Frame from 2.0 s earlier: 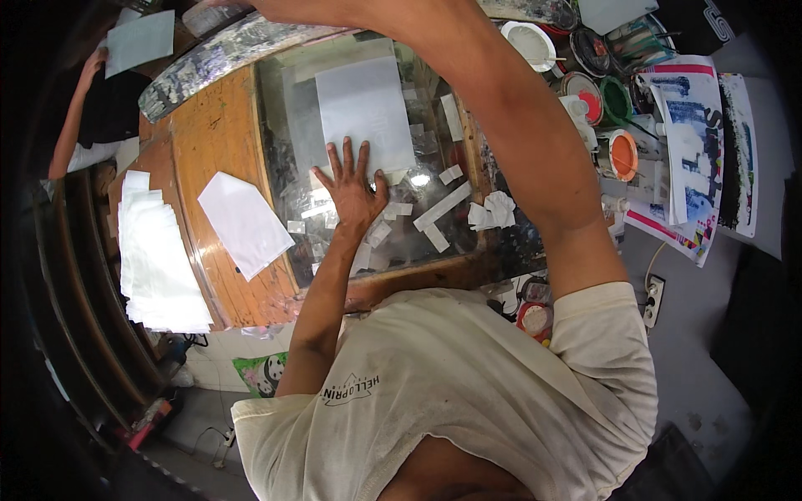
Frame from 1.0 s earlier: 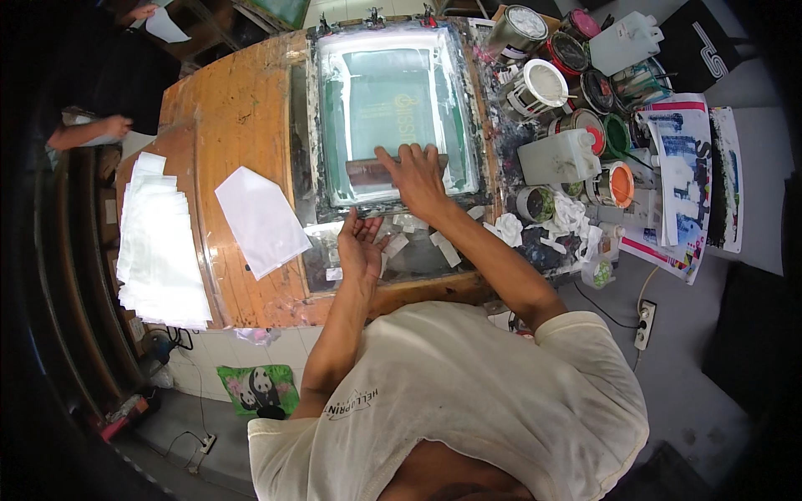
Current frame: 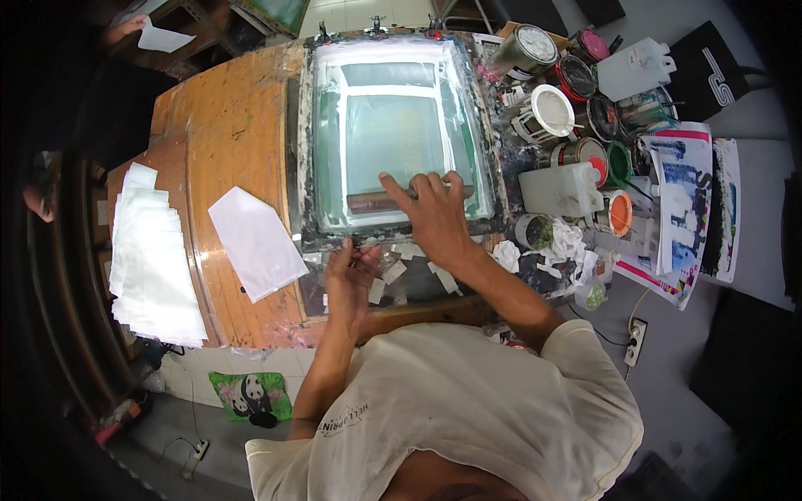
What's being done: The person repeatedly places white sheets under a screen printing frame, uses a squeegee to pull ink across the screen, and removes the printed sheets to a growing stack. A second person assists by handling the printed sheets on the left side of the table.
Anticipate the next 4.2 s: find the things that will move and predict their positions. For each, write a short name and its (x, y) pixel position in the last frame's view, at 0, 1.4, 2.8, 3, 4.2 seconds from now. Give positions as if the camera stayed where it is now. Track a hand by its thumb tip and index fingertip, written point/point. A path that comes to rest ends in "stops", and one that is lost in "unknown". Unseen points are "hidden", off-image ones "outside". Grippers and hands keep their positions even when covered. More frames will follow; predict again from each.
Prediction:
screen printing frame with green mesh: (396, 138) (380, 38) hidden (319, 28) (391, 139)
wooden squeegee: (403, 199) hidden hidden hidden (387, 78)
translucent white sheet: (256, 242) (255, 237) (391, 147) (390, 156) hidden
left hand: (347, 242)/(352, 246) (296, 262)/(288, 250) (405, 196)/(388, 169) (403, 207)/(387, 181) (353, 246)/(364, 248)
right hand: (409, 205)/(385, 174) outside unknown

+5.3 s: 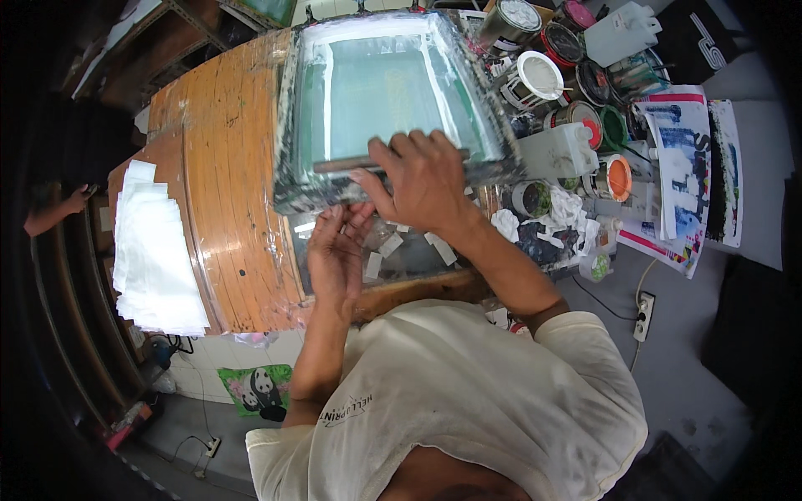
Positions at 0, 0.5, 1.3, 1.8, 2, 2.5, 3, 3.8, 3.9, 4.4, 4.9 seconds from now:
screen printing frame with green mesh: (391, 113) (363, 12) outside (389, 1) (384, 4) (365, 8) (353, 7) (366, 3) (377, 0) (295, 5) (307, 19)
wooden squeegee: (388, 160) outside outside outside outside outside outside hidden hidden hidden hidden
stack of white sheets: (155, 254) (155, 254) (155, 254) (165, 256) (174, 252) (186, 239) (188, 230) (195, 218) stops
translucent white sheet: hidden (384, 139) (198, 131) (198, 131) (198, 131) (198, 131) hidden hidden hidden hidden hidden
translucent white sheet: hidden hidden hidden hidden hidden hidden (209, 259) (223, 205) (260, 169) (418, 97) (419, 122)
left hand: (334, 210)/(343, 208) (338, 93)/(333, 90) (187, 225)/(191, 227) (150, 273)/(136, 272) (168, 266)/(152, 271) (191, 222)/(171, 237) (216, 245)/(189, 242) (296, 197)/(273, 178) (332, 175)/(313, 153) (395, 165)/(382, 140) (400, 177)/(386, 151)
right hand: (363, 175)/(379, 151) outside outside outside outside outside outside outside outside outside outside

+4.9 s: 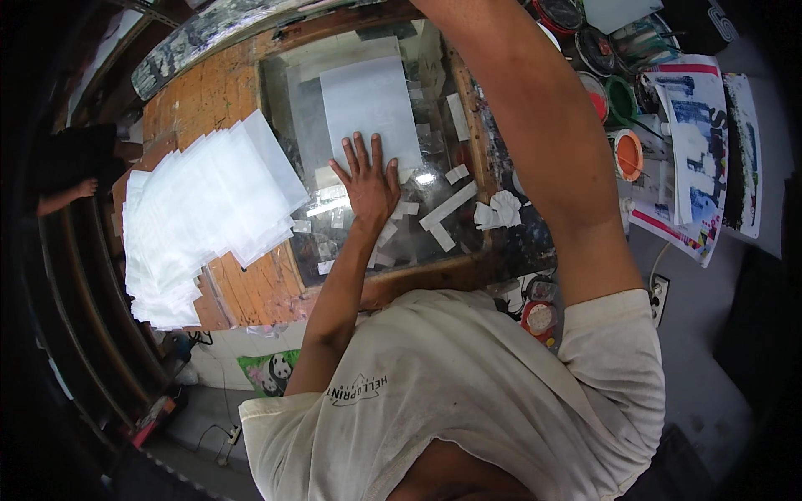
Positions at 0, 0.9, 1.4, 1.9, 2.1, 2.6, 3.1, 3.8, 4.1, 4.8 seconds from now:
screen printing frame with green mesh: (238, 31) (367, 103) (365, 99) (361, 95) (345, 86) outside outside outside (239, 6) (247, 21)
wooden squeegee: hidden (375, 164) (359, 83) (374, 136) (361, 129) outside hidden hidden hidden hidden
translucent white sheet: (368, 116) hidden hidden hidden hidden (342, 102) (174, 182) (225, 159) stops
translucent white sheet: hidden hidden hidden hidden hidden hidden (271, 164) (366, 104) (367, 101) (370, 116)
left hand: (392, 162)/(375, 137) (335, 201)/(349, 210) (337, 202)/(352, 206) (332, 208)/(345, 213) (309, 196)/(309, 193) (322, 89)/(321, 80) (174, 198)/(160, 202) (395, 144)/(382, 119) (385, 157)/(366, 133) (388, 173)/(372, 146)
right hand: outside (386, 164)/(353, 138) (364, 82)/(342, 66) (386, 141)/(350, 115) (346, 146)/(329, 102) outside outside outside unknown

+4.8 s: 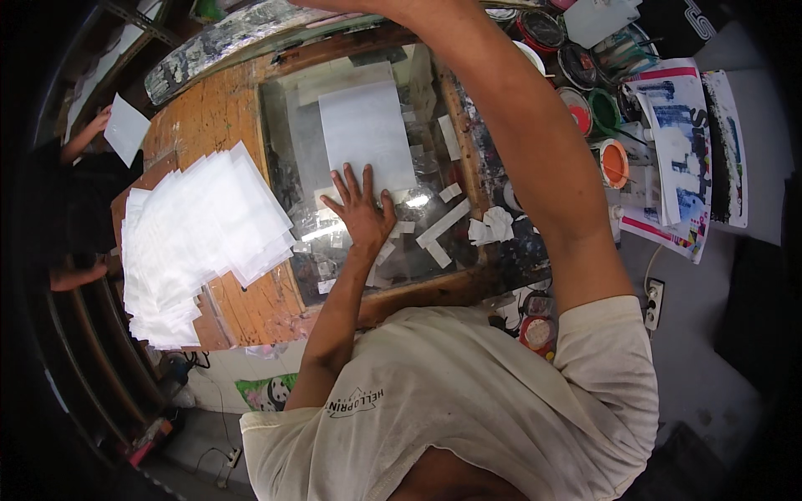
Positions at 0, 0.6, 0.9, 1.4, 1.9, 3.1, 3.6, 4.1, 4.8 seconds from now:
screen printing frame with green mesh: (257, 44) (361, 120) (365, 121) (366, 122) (363, 128) (281, 16) (310, 28) (254, 32) (360, 109)
wooden squeegee: hidden (376, 144) (365, 47) (367, 119) (376, 191) outside hidden hidden (345, 143)
translucent white sheet: (366, 138) hidden hidden hidden hidden (198, 199) (195, 204) stops
translucent white sheet: hidden hidden hidden hidden hidden (258, 230) (322, 150) (364, 136) (365, 198)
left hand: (384, 194)/(368, 167) (334, 231)/(347, 229) (340, 227)/(351, 232) (344, 231)/(356, 230) (345, 226)/(353, 224) (176, 208)/(169, 210) (363, 178)/(351, 156) (383, 180)/(360, 157) (331, 219)/(321, 190)
right hand: outside (386, 146)/(372, 129) (370, 55)/(355, 50) (374, 126)/(357, 121) (385, 202)/(367, 187) outside outside outside (319, 142)/(338, 117)

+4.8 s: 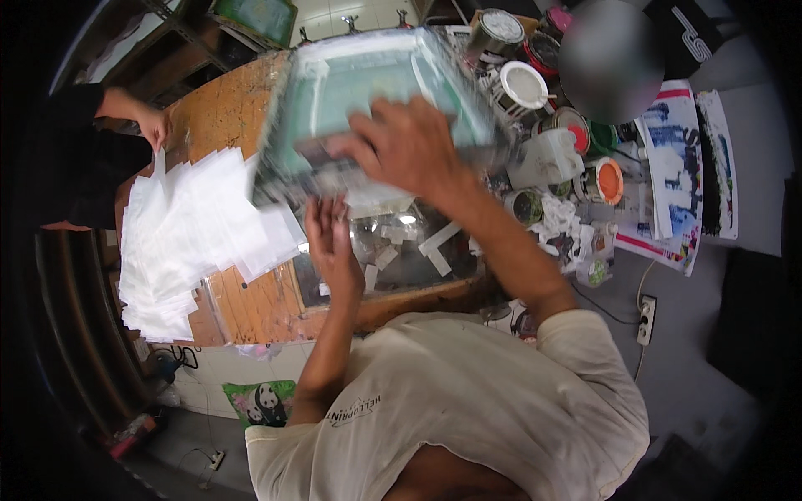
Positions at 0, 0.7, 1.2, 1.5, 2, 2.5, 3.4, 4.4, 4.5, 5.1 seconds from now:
screen printing frame with green mesh: (380, 115) (376, 130) (374, 129) (372, 128) (365, 66) (326, 12) (356, 21) (331, 12) (330, 10) (284, 34)
wooden squeegee: (363, 145) (382, 176) (369, 78) (386, 168) (337, 30) (330, 6) outside outside outside hidden
translucent white sheet: (376, 200) hidden hidden hidden (378, 161) (380, 144) (372, 255) (191, 188) (202, 194) (202, 194)
translucent white sheet: hidden hidden hidden hidden hidden hidden hidden (256, 213) (256, 213) (372, 142)
left hand: (343, 218)/(333, 190) (343, 224)/(356, 231) (346, 228)/(357, 230) (345, 229)/(351, 234) (314, 121)/(311, 113) (326, 113)/(336, 112) (242, 276)/(272, 238) (162, 208)/(145, 214) (196, 210)/(175, 209) (408, 173)/(401, 149)
right hand: (340, 142)/(358, 121) (387, 180)/(364, 158) (375, 85)/(355, 69) (395, 171)/(365, 145) (318, 36)/(350, 7) outside outside outside outside outside

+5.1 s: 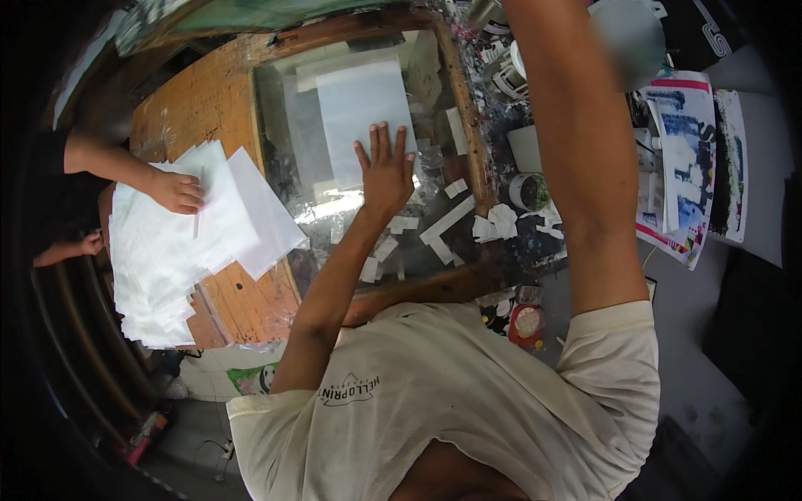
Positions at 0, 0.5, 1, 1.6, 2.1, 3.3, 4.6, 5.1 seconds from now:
screen printing frame with green mesh: (251, 15) (256, 7) (279, 7) (369, 108) (371, 112) (335, 24) (258, 16) (260, 30)
wooden squeegee: hidden hidden hidden (370, 33) (371, 95) outside outside outside
translucent white sheet: (366, 123) (373, 122) (380, 129) hidden hidden (362, 123) (233, 181) (233, 181)
translucent white sheet: (266, 215) (266, 215) (266, 215) (266, 215) (266, 215) (266, 215) (370, 120) (372, 129)
left hand: (407, 155)/(399, 128) (386, 180)/(374, 153) (375, 185)/(361, 157) (342, 221)/(353, 223) (344, 228)/(355, 227) (315, 92)/(310, 88) (385, 165)/(373, 140) (387, 183)/(375, 155)
right hand: outside outside outside (375, 43)/(360, 36) (376, 105)/(361, 98) outside outside outside

